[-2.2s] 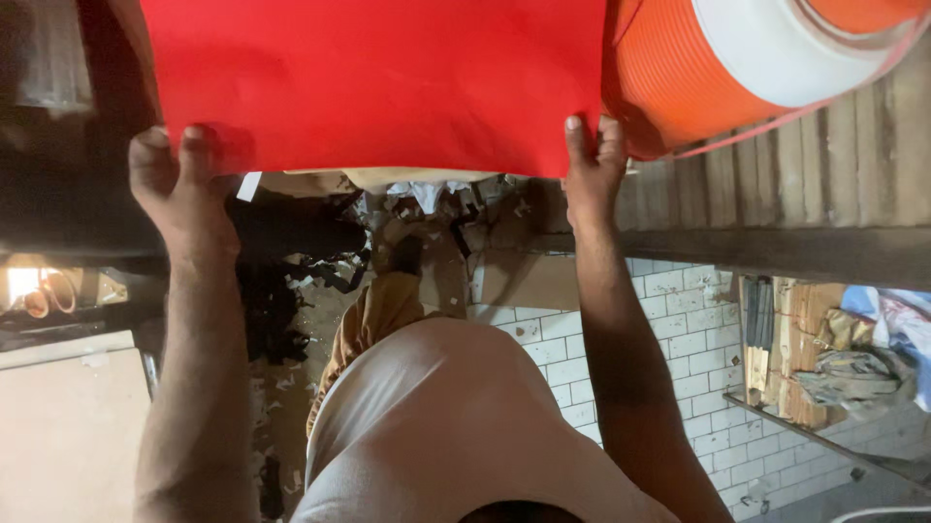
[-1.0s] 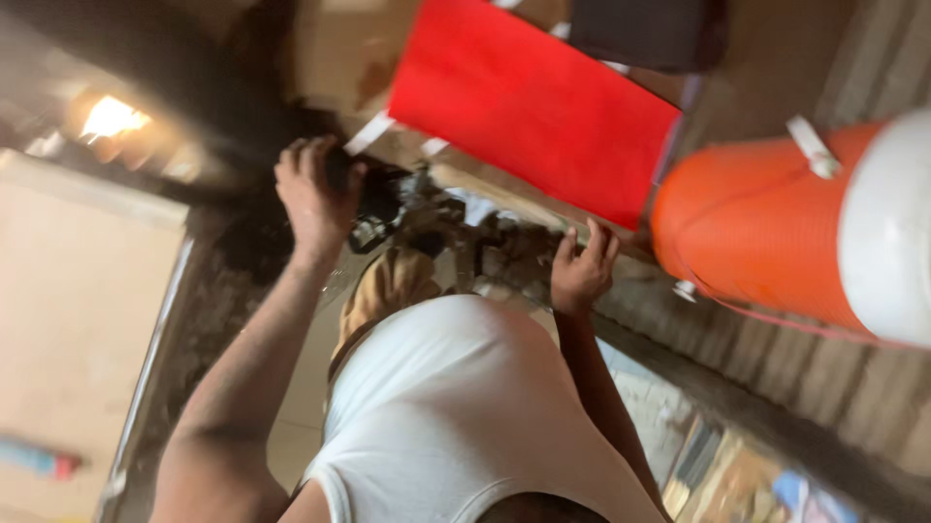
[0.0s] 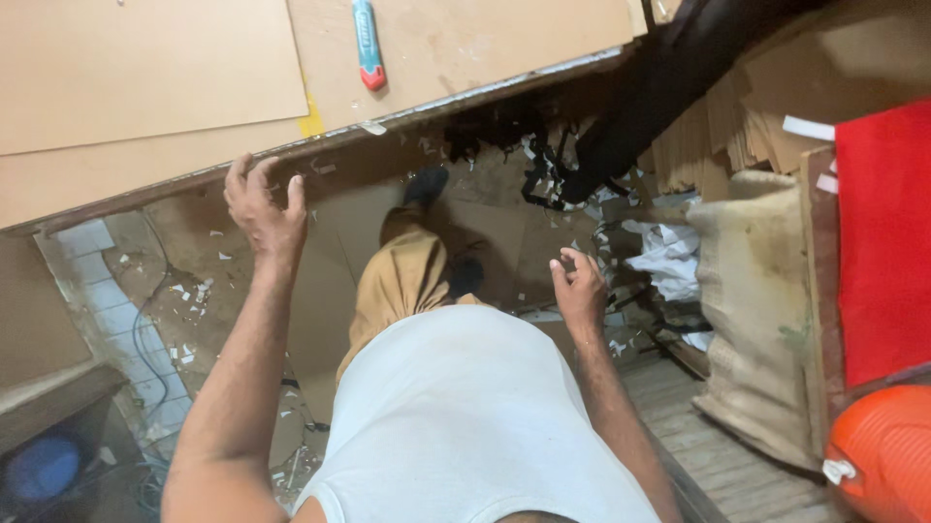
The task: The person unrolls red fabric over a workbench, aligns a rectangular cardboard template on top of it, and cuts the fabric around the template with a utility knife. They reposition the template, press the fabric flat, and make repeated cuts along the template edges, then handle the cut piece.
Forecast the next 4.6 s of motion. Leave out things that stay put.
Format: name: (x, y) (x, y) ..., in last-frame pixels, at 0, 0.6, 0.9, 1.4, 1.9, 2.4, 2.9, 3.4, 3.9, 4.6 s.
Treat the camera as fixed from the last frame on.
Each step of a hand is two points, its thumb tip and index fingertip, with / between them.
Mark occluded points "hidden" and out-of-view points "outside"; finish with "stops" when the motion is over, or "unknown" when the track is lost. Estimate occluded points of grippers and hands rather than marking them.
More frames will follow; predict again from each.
rectangular cardboard template: (145, 65) (79, 30) (130, 46) (150, 37) (150, 37) (150, 37) (150, 37) (185, 112) (208, 243) outside
teal utility knife: (367, 41) (348, 20) outside outside outside outside outside (459, 55) (540, 141) outside
left hand: (298, 181)/(274, 161) (145, 59)/(67, 21) (199, 78)/(127, 47) outside outside outside (68, 143)/(25, 156) (180, 185)/(95, 183) (118, 376)/(145, 380) (124, 81)/(132, 93)
right hand: (553, 261)/(564, 249) (356, 49)/outside (453, 20)/outside outside outside outside (506, 37)/(525, 15) (464, 92)/(482, 108) (531, 167)/(533, 167) (524, 7)/outside

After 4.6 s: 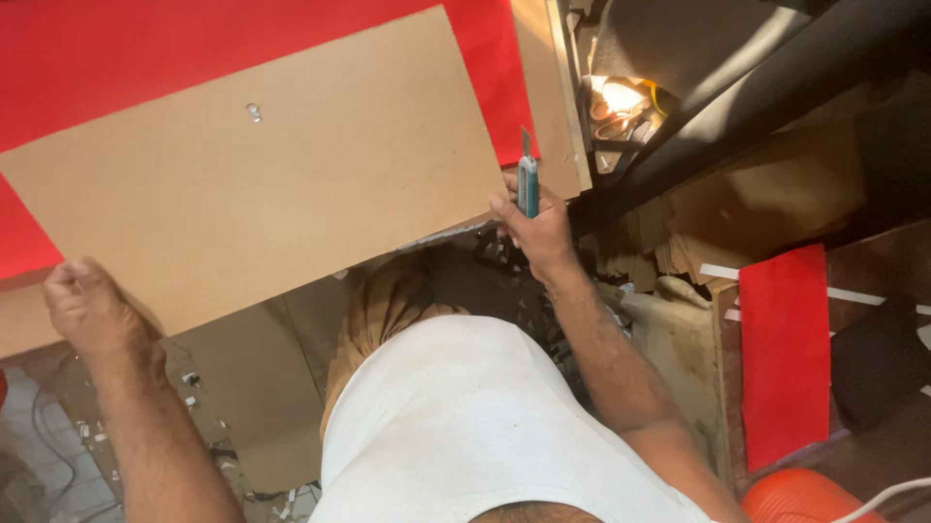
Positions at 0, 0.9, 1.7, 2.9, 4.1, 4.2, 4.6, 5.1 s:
rectangular cardboard template: (262, 171) (356, 98) (365, 107) (368, 104) (356, 111) (352, 112) (355, 113) (348, 119)
teal utility knife: (528, 180) (533, 139) (543, 142) (528, 150) (536, 146) (534, 146) (536, 143) (578, 75)
left hand: (81, 264)/(87, 263) (254, 238)/(216, 208) (256, 242)/(224, 209) (231, 227)/(205, 197) (240, 231)/(213, 205) (239, 231)/(213, 206) (238, 232)/(214, 209) (251, 204)/(209, 200)
right hand: (496, 203)/(498, 182) (529, 164)/(535, 150) (535, 163)/(540, 148) (523, 162)/(535, 164) (528, 159)/(537, 157) (528, 160)/(536, 156) (527, 159)/(536, 158) (563, 94)/(555, 97)

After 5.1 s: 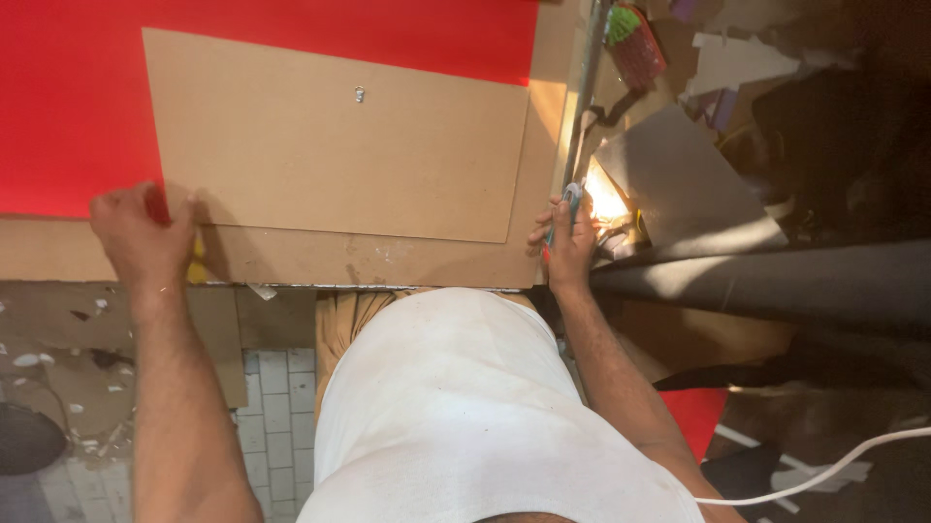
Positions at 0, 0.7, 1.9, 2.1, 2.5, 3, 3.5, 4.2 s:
teal utility knife: (567, 211) (188, 17) (344, 48) (438, 64) (570, 91) (575, 91) (442, 177) (144, 108)
left hand: (205, 205)/(160, 188) (279, 161)/(212, 90) (293, 162)/(222, 90) (315, 169)/(230, 99) (333, 175)/(248, 129) (324, 167)/(222, 85) (287, 173)/(272, 84) (226, 157)/(259, 120)
right hand: (554, 205)/(547, 198) (187, 25)/outside (353, 56)/(305, 34) (448, 74)/(403, 52) (570, 97)/(530, 74) (582, 99)/(554, 78) (439, 192)/(435, 150) (128, 106)/(164, 76)

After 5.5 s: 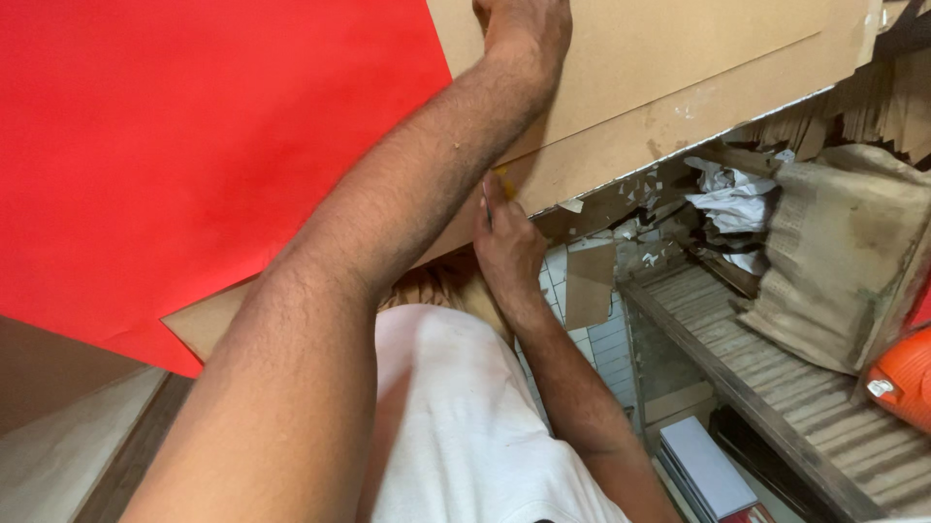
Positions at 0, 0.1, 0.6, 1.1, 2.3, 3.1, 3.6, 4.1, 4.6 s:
red rectangular fabric piece: hidden hidden hidden hidden hidden hidden hidden (684, 145) outside
rectangular cardboard template: (633, 44) (633, 44) (633, 44) (633, 44) (633, 44) (633, 44) outside outside outside
teal utility knife: (487, 211) (497, 233) (627, 177) outside outside outside outside stops
left hand: (500, 74)/(515, 37) (506, 73)/(518, 39) (524, 51)/outside (492, 52)/outside (476, 89)/(441, 1) (468, 65)/outside (497, 75)/(396, 6) (489, 84)/(391, 0) (758, 155)/(729, 82)
right hand: (481, 203)/(488, 178) (492, 225)/(497, 192) (614, 169)/(634, 129) outside outside outside outside outside outside

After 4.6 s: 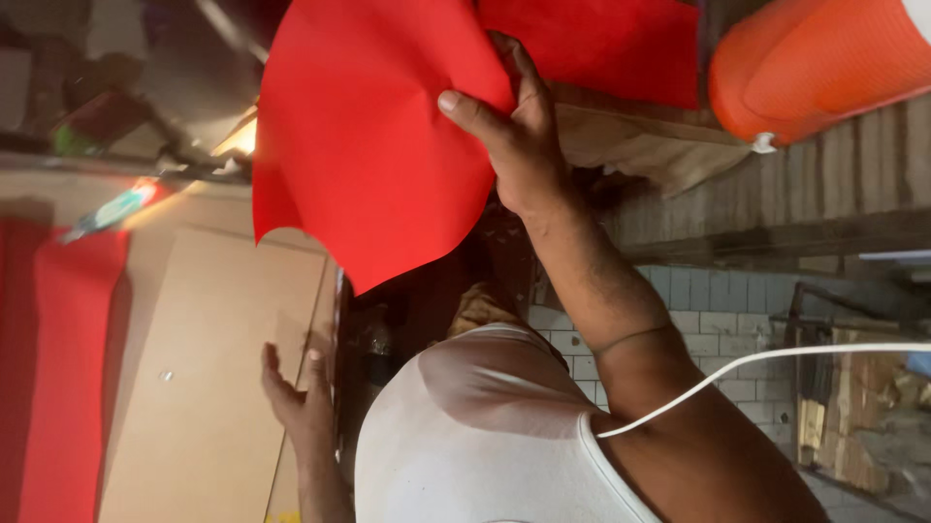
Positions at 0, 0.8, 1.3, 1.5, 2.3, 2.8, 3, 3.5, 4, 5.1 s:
red rectangular fabric piece: (375, 131) (575, 34) (570, 50) (541, 36) stops
rectangular cardboard template: (215, 385) (215, 385) (215, 385) (215, 385) (215, 385) (222, 333) (217, 325) (103, 399) outside outside
left hand: (311, 358)/(265, 353) (486, 58)/(478, 48) (475, 75)/(459, 70) (464, 83)/(440, 73) (304, 403)/(278, 410) outside outside outside outside outside
right hand: (457, 105)/(465, 57) (668, 60)/(709, 37) (667, 110)/(687, 93) (664, 107)/(689, 96) (385, 226)/(381, 205) (283, 312)/(277, 247) (256, 280)/(262, 240) (86, 375)/(84, 362) outside outside

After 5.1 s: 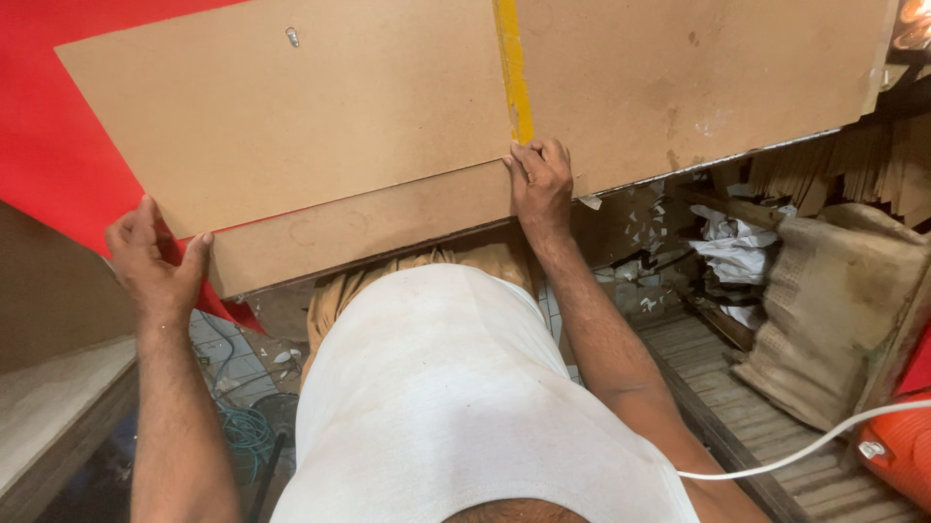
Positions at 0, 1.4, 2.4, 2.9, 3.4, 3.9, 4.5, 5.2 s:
rectangular cardboard template: (305, 102) (320, 94) (337, 85) (340, 86) (313, 94) (299, 97) (308, 97) (276, 112)
left hand: (207, 240)/(149, 198) (209, 236)/(165, 210) (201, 235)/(145, 201) (192, 236)/(145, 203) (190, 238)/(148, 204) (189, 231)/(150, 198) (188, 236)/(151, 202) (187, 243)/(150, 219)
right hand: (508, 160)/(515, 146) (517, 148)/(523, 130) (508, 149)/(511, 139) (505, 152)/(509, 144) (504, 153)/(508, 144) (503, 153)/(509, 147) (502, 153)/(508, 145) (542, 124)/(551, 115)

